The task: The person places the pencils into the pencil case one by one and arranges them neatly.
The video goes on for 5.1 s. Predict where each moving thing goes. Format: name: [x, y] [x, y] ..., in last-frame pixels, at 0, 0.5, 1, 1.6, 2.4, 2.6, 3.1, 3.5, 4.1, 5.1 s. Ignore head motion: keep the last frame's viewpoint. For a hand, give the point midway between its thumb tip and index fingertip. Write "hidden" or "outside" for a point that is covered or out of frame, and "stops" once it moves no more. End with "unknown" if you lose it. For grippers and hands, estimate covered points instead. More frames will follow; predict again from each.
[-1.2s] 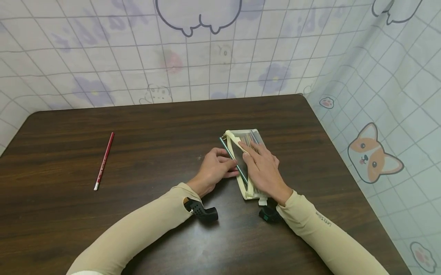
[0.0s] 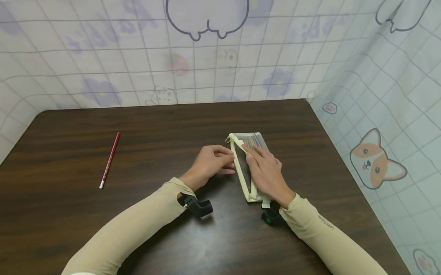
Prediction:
red pencil with white eraser: [110, 160] [110, 160] [110, 160] [110, 158] [110, 157] [110, 156] [109, 157] [109, 157] [109, 157] [119, 153]
left hand: [233, 156] [209, 144] [179, 135] [137, 130] [118, 136] [116, 137] [112, 141] [117, 150] [114, 150] [125, 143]

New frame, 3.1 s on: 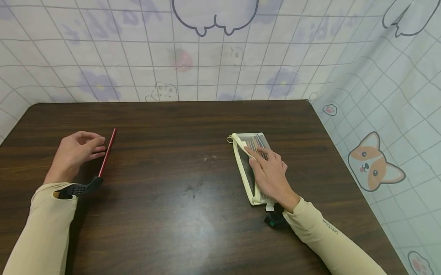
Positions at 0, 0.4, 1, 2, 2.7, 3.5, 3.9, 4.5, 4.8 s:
red pencil with white eraser: [107, 155] [108, 155] [107, 155] [118, 151] [141, 151] [175, 155] [196, 159] [222, 164] [231, 164]
left hand: [111, 139] [115, 147] [113, 148] [124, 140] [146, 141] [177, 145] [195, 148] [219, 154] [227, 153]

